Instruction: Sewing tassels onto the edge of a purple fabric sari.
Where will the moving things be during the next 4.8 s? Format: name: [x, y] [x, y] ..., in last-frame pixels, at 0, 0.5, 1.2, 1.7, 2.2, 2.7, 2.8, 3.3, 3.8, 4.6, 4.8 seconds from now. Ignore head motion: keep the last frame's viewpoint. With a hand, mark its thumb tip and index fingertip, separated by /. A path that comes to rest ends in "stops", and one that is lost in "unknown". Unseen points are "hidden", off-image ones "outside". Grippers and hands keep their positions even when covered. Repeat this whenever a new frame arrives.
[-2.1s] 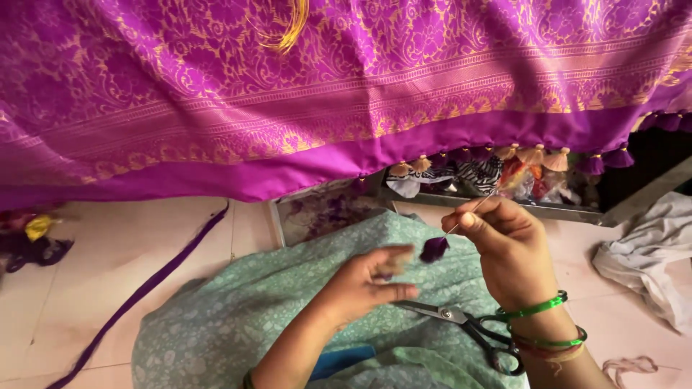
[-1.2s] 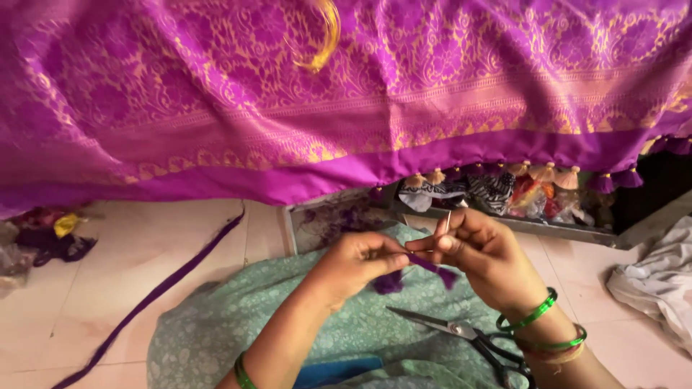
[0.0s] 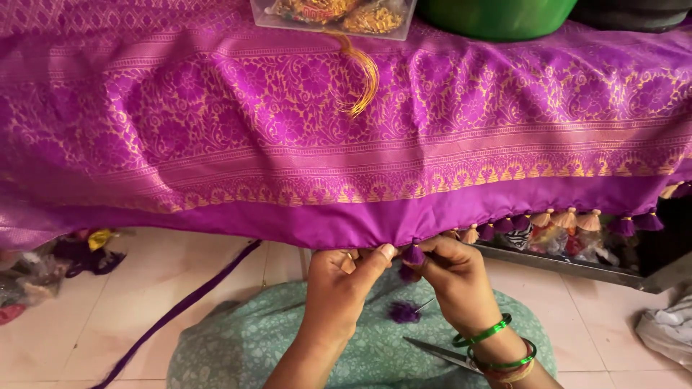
purple sari with gold pattern: [365, 149] [370, 146] [349, 153] [356, 155] [357, 153] [363, 179] [377, 172] stops
purple thread tassel: [409, 273] [389, 278] [356, 279] [390, 256] [402, 229] [394, 245] stops
purple thread tassel: [404, 312] [404, 312] [404, 312] [404, 312] [404, 312] [404, 312] [404, 312] hidden hidden [482, 300] [454, 314]
sewing needle: [425, 304] [425, 304] [425, 304] [425, 304] [425, 304] [425, 304] [425, 304] hidden hidden [516, 290] [479, 294]
left hand: [387, 250]/[390, 246] [384, 233]/[398, 250] [382, 226]/[383, 211] [389, 231]/[405, 241] [386, 232]/[401, 233] [394, 248]/[386, 238] [413, 279]/[407, 273] [423, 308]/[415, 304] [451, 322]/[452, 322] [413, 357]/[408, 352] [434, 312]/[442, 296]
right hand: [414, 259]/[412, 254] [396, 256]/[401, 236] [413, 235]/[415, 229] [442, 199]/[441, 204] [449, 197]/[453, 195] [508, 304]/[512, 296] [559, 321]/[559, 319] outside [458, 318]/[452, 312] [524, 281]/[528, 280] [495, 282]/[496, 284]

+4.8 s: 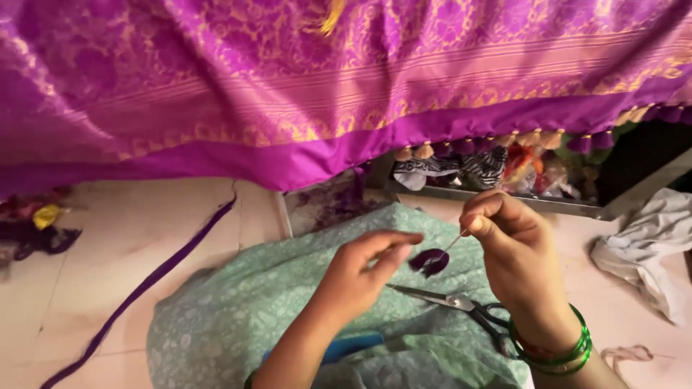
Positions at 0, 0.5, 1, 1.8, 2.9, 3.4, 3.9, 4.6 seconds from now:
purple sari with gold pattern: [337, 84] [337, 84] [337, 84] [337, 84] [351, 84] [345, 87] [339, 100] [332, 98]
purple thread tassel: [357, 186] [357, 186] [357, 186] [357, 186] [357, 186] [357, 186] [371, 225] hidden
purple thread tassel: [430, 261] [428, 268] [426, 279] [435, 284] [443, 276] [443, 279] [396, 231] [370, 244]
sewing needle: [455, 240] [449, 231] [436, 260] [433, 260] [445, 258] hidden hidden hidden
left hand: [409, 260]/[418, 244] [426, 264]/[421, 256] [417, 279]/[414, 268] [432, 271]/[423, 269] [363, 191]/[337, 154] [351, 190]/[336, 158] [368, 209]/[380, 217] [367, 211]/[377, 217]
right hand: [471, 224]/[472, 227] [445, 243]/[442, 237] [447, 259]/[447, 254] [445, 246]/[448, 246] [452, 255]/[452, 248] [457, 262]/[455, 255] [391, 214]/[384, 208] [389, 211]/[380, 206]

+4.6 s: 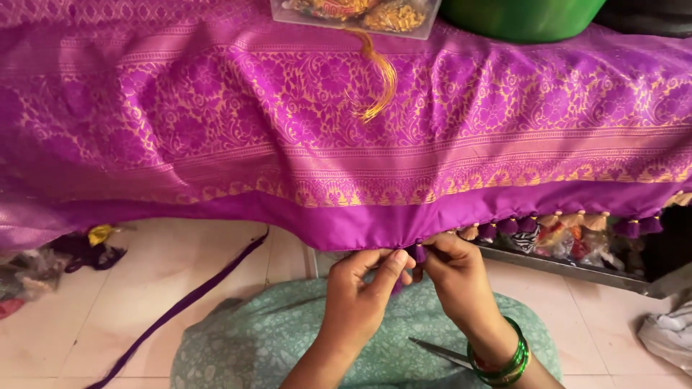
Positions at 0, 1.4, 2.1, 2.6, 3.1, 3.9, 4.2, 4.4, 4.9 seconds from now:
purple sari with gold pattern: [378, 151] [389, 153] [401, 156] [397, 162] [393, 168] [373, 167] [367, 168] [364, 168] [371, 167]
purple thread tassel: hidden hidden hidden hidden hidden hidden [381, 272] [385, 253] [400, 260]
purple thread tassel: [398, 283] hidden hidden [432, 274] [440, 252] [399, 263] [396, 259] [391, 255] [403, 261]
sewing needle: hidden hidden hidden [447, 248] [461, 232] hidden hidden hidden hidden
left hand: [401, 255]/[410, 261] [407, 258]/[408, 266] [421, 273]/[417, 275] [422, 279]/[424, 276] [410, 278]/[398, 298] [383, 251]/[389, 258] [378, 254]/[388, 260] [369, 254]/[375, 256] [395, 234]/[387, 214]
right hand: [419, 252]/[411, 247] [428, 247]/[430, 245] [467, 246]/[472, 241] [476, 235]/[480, 227] [481, 219]/[477, 218] [522, 317]/[519, 309] [618, 364]/[620, 368] [632, 377]/[634, 379] [544, 315]/[544, 309]

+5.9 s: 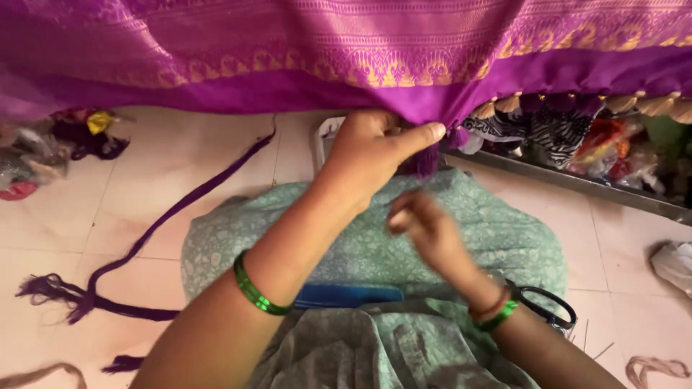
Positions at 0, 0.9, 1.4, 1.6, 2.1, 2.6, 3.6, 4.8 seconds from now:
purple sari with gold pattern: [384, 43] [396, 32] [403, 40] [406, 39] [408, 38] [405, 40] [399, 43] [416, 50]
purple thread tassel: [425, 161] [409, 184] [413, 181] [413, 169] [412, 184] [411, 191] [409, 171] [419, 202]
purple thread tassel: [429, 161] [412, 184] [417, 181] [417, 169] [418, 185] [416, 191] [413, 171] [425, 203]
blue plastic comb: [341, 295] [494, 175] [491, 205] [522, 168] [513, 202] [527, 164] [510, 184] [537, 250]
left hand: [436, 130]/[434, 127] [426, 148]/[432, 152] [426, 149]/[432, 154] [426, 150]/[428, 155] [424, 148]/[428, 156] [428, 154]/[429, 156] [419, 149]/[414, 148] [427, 163]/[436, 156]
right hand: [395, 218]/[390, 217] [495, 192]/[475, 162] [491, 214]/[467, 205] [496, 198]/[478, 187] [512, 197]/[500, 179] [508, 186]/[498, 176] [501, 188]/[490, 172] [534, 234]/[531, 230]

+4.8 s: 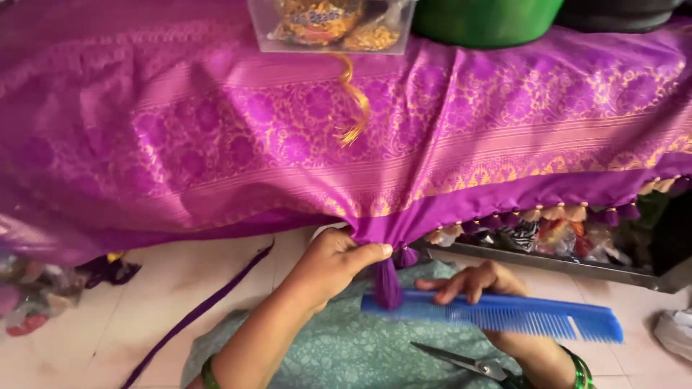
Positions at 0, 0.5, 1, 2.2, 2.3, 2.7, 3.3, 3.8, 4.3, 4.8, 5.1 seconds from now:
purple sari with gold pattern: [362, 168] [353, 166] [366, 163] [357, 172] [355, 172] [361, 176] [353, 175] [355, 168] [361, 155] [357, 152] [349, 152]
purple thread tassel: [386, 284] [385, 267] [388, 258] [390, 267] [391, 263] [384, 265] [388, 269] [384, 255] [404, 245] [408, 252] [401, 258]
purple thread tassel: [390, 284] [388, 269] [390, 258] [391, 267] [393, 263] [388, 267] [392, 269] [386, 255] [406, 245] [410, 252] [404, 258]
blue plastic comb: [492, 314] [384, 335] stops
thin gold thread strand: hidden hidden hidden hidden hidden hidden hidden hidden hidden [401, 277] [493, 261]
left hand: [386, 251]/[394, 243] [385, 263]/[396, 268] [384, 238]/[392, 234] [390, 244]/[398, 254] [390, 248]/[396, 252] [385, 259]/[377, 252] [384, 251]/[392, 252] [385, 244]/[384, 243] [405, 236]/[401, 228] [401, 246]/[408, 243] [374, 238]/[381, 236]
right hand: [478, 301]/[479, 298] [425, 292]/[415, 282] [396, 254]/[390, 270] [400, 268]/[389, 277] [397, 266]/[390, 269] [395, 249]/[387, 255] [406, 261]/[393, 266] [472, 258]/[465, 255] [675, 311]/[656, 311] [420, 282]/[416, 283] [529, 265]/[522, 270]

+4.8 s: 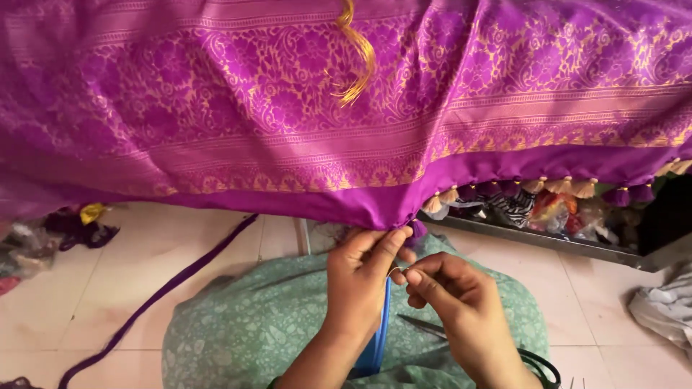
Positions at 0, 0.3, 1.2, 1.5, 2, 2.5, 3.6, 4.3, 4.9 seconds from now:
purple sari with gold pattern: [357, 130] [348, 130] [348, 134] [340, 135] [350, 131] [356, 134] [363, 130] [360, 137] [367, 130]
purple thread tassel: [407, 244] [398, 251] hidden hidden hidden [387, 265] hidden [355, 254] hidden
purple thread tassel: [409, 244] [401, 251] hidden hidden hidden [389, 264] hidden [357, 254] hidden
thin gold thread strand: [397, 270] [499, 262] [400, 282] [396, 283] [402, 287] [415, 233] [393, 234] hidden hidden
left hand: [399, 238]/[406, 234] [370, 227]/[378, 225] [389, 239]/[403, 241] [388, 239]/[402, 240] [387, 234]/[400, 237] [394, 243]/[398, 248] [385, 238]/[388, 236] [383, 244]/[376, 239] [392, 239]/[397, 237]
right hand: [416, 276]/[412, 276] [539, 269]/[532, 274] [406, 297]/[387, 261] [399, 300]/[380, 261] [399, 307]/[407, 260] [442, 252]/[431, 239] [388, 215]/[389, 201] [395, 251]/[374, 239] [396, 249]/[390, 223]

